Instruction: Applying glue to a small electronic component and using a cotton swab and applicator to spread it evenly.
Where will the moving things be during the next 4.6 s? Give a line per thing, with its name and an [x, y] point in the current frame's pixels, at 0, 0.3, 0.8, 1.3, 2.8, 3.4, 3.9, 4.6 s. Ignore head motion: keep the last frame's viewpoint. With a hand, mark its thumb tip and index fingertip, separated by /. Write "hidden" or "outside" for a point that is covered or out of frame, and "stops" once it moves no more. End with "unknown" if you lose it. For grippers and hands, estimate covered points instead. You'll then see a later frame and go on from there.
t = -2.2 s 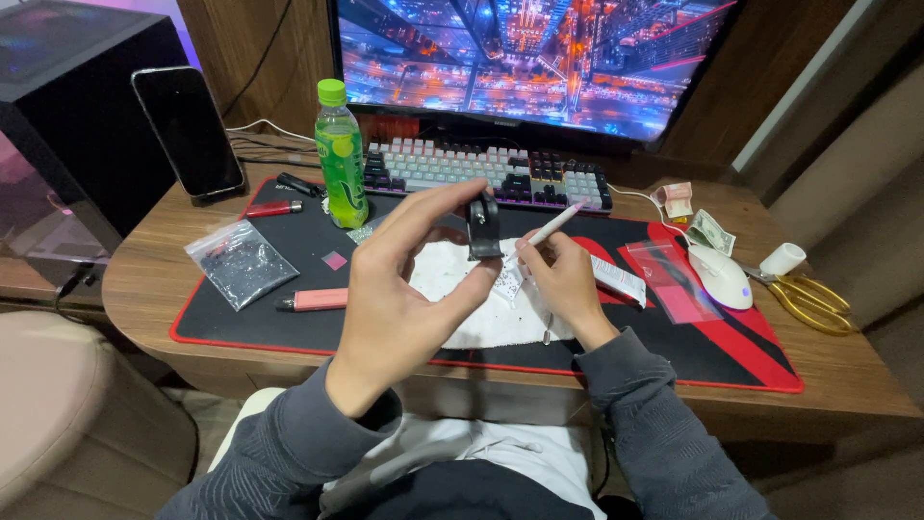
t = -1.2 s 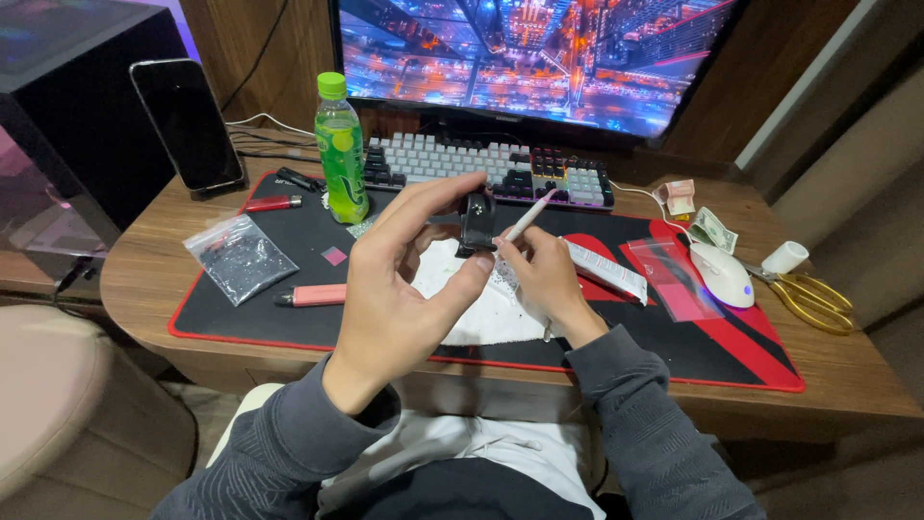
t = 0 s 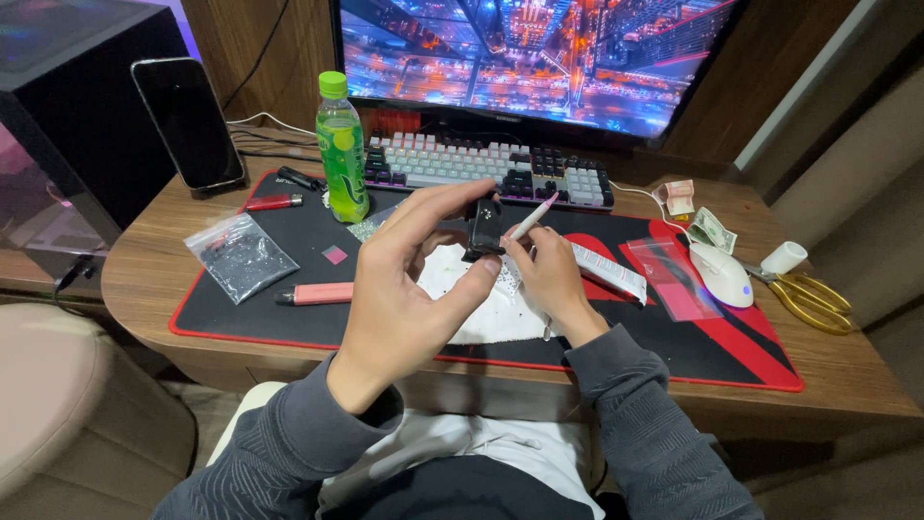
small black plastic clip: [485, 228] [484, 228] [494, 237] [523, 286] [512, 289] [511, 288] [512, 295] [464, 237]
white applicator pen with pink end: [530, 221] [529, 220] [599, 176] [781, 242] [749, 271] [747, 268] [751, 227] [535, 211]
left hand: [488, 256]/[493, 187] [487, 257]/[493, 187] [498, 269]/[502, 204] [512, 320]/[538, 240] [480, 294]/[547, 270] [480, 291]/[544, 271] [473, 304]/[548, 270] [425, 251]/[492, 213]
right hand: [506, 239]/[503, 242] [505, 240]/[502, 242] [556, 188]/[549, 190] [648, 247]/[641, 247] [612, 271]/[605, 269] [610, 269]/[606, 268] [664, 236]/[644, 228] [504, 228]/[504, 233]

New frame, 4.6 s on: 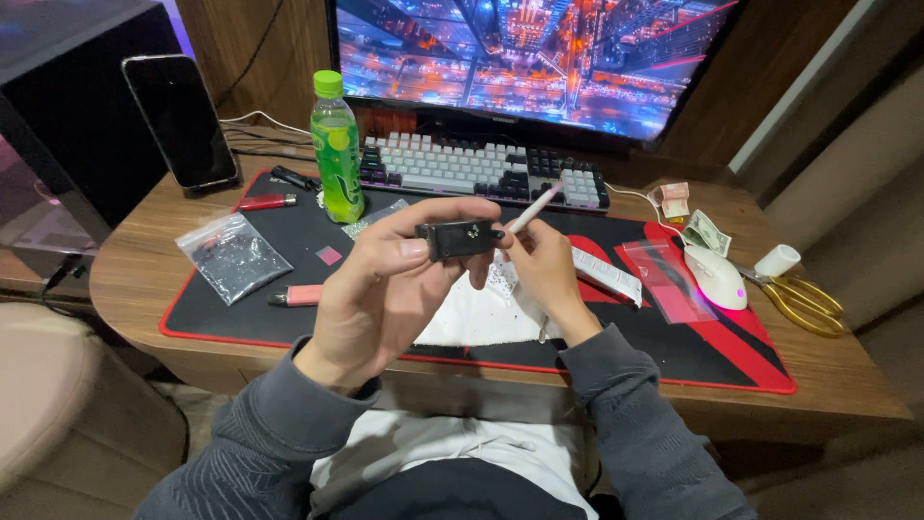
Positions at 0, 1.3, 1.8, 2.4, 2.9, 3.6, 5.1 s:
small black plastic clip: [462, 238] [466, 244] [470, 248] [469, 237] [498, 265] stops
white applicator pen with pink end: [531, 212] [514, 217] [514, 219] [574, 175] [681, 189] [683, 204] [677, 207]
left hand: [422, 252]/[490, 214] [429, 258]/[496, 222] [433, 259]/[501, 227] [445, 242]/[499, 221] [472, 262]/[529, 256] [468, 255]/[527, 266] [468, 256]/[526, 265]
right hand: [500, 229]/[500, 234] [497, 241]/[507, 263] [504, 249]/[494, 254] [540, 182]/[530, 189] [601, 214]/[585, 221] [583, 228]/[574, 232] [574, 233]/[567, 234]

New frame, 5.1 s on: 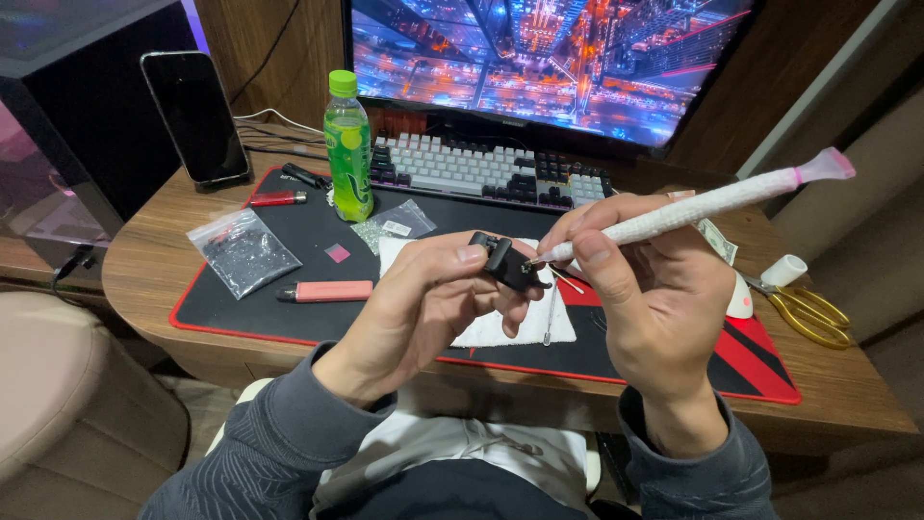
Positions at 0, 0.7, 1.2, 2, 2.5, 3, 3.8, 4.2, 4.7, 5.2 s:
small black plastic clip: [507, 263] [507, 263] [506, 263] [505, 264] [507, 264] [472, 193] [467, 194] [465, 194] [389, 162] [390, 163]
white applicator pen with pink end: [690, 211] [687, 209] [687, 211] [685, 209] [692, 205] [515, 315] [519, 326] [501, 315] [627, 197] [554, 225]
left hand: [481, 255]/[536, 265] [481, 254]/[535, 270] [480, 254]/[534, 268] [480, 256]/[535, 270] [481, 254]/[538, 267] [437, 196]/[493, 200] [434, 193]/[484, 207] [432, 194]/[481, 204] [361, 160]/[409, 159] [356, 163]/[386, 190]
right hand: [587, 234]/[579, 236] [588, 231]/[580, 235] [585, 233]/[578, 235] [589, 230]/[578, 234] [597, 227]/[580, 233] [430, 342]/[427, 311] [444, 339]/[441, 340] [425, 337]/[423, 315] [574, 201]/[572, 191] [522, 236]/[513, 243]

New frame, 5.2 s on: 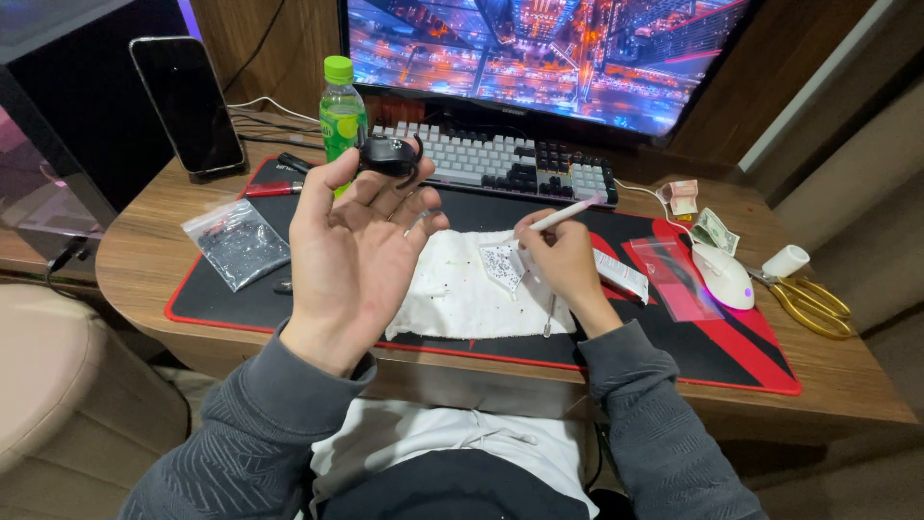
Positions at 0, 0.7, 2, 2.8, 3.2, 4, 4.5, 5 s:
small black plastic clip: [390, 156] [408, 166] [416, 173] [508, 248] [511, 270] [515, 265] [514, 263] [471, 222]
white applicator pen with pink end: [556, 218] [544, 222] [544, 222] [746, 209] [730, 249] [733, 289] [718, 265] [640, 174]
left hand: [355, 156]/[386, 184] [372, 162]/[399, 197] [381, 168]/[395, 211] [480, 223]/[534, 256] [493, 224]/[529, 292] [502, 231]/[525, 298] [502, 229]/[519, 296] [454, 192]/[494, 249]
right hand: [524, 230]/[515, 236] [515, 231]/[513, 238] [513, 233]/[511, 241] [645, 204]/[628, 215] [613, 250]/[600, 262] [599, 263]/[592, 269] [597, 253]/[590, 260] [592, 173]/[579, 190]

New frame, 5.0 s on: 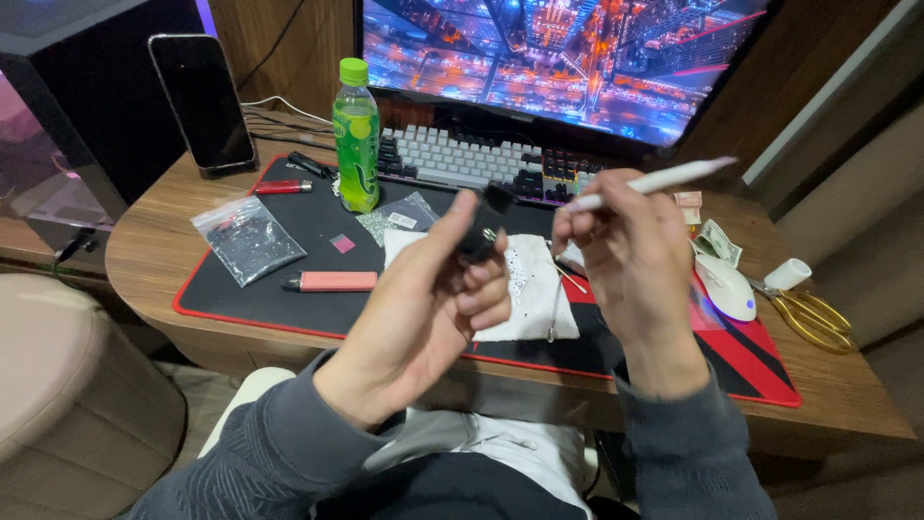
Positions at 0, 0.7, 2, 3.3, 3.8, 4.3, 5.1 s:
white applicator pen with pink end: [650, 182] [553, 222] [538, 223] [534, 224] [558, 216] [562, 215] [527, 217]
right hand: [603, 180]/[589, 196] [528, 230]/[525, 235] [509, 236]/[507, 242] [504, 240]/[502, 244] [536, 212]/[524, 227] [542, 210]/[531, 229] [500, 232]/[497, 234]

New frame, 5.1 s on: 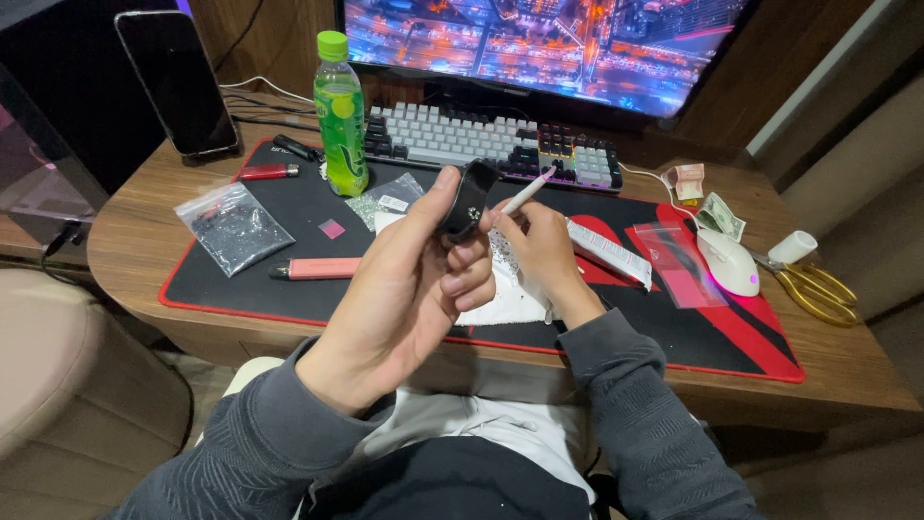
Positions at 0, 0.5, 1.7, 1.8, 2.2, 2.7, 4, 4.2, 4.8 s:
small black plastic clip: [469, 201] [469, 200] [502, 230] [506, 235] [508, 239] [508, 240] [503, 233] [499, 225] [469, 222]
white applicator pen with pink end: [523, 196] [519, 196] [753, 210] [751, 223] [742, 235] [734, 239] [762, 208] [749, 197] [579, 227]
left hand: [450, 171]/[482, 227] [450, 170]/[481, 226] [483, 197]/[526, 259] [487, 202]/[531, 267] [488, 205]/[533, 277] [491, 205]/[526, 272] [480, 205]/[546, 246] [475, 207]/[542, 231] [498, 242]/[483, 207]
right hand: [495, 213]/[492, 215] [494, 216]/[492, 216] [625, 210]/[605, 212] [616, 219]/[599, 228] [604, 229]/[593, 234] [592, 230]/[582, 229] [662, 205]/[627, 210] [652, 191]/[622, 200] [518, 247]/[511, 185]

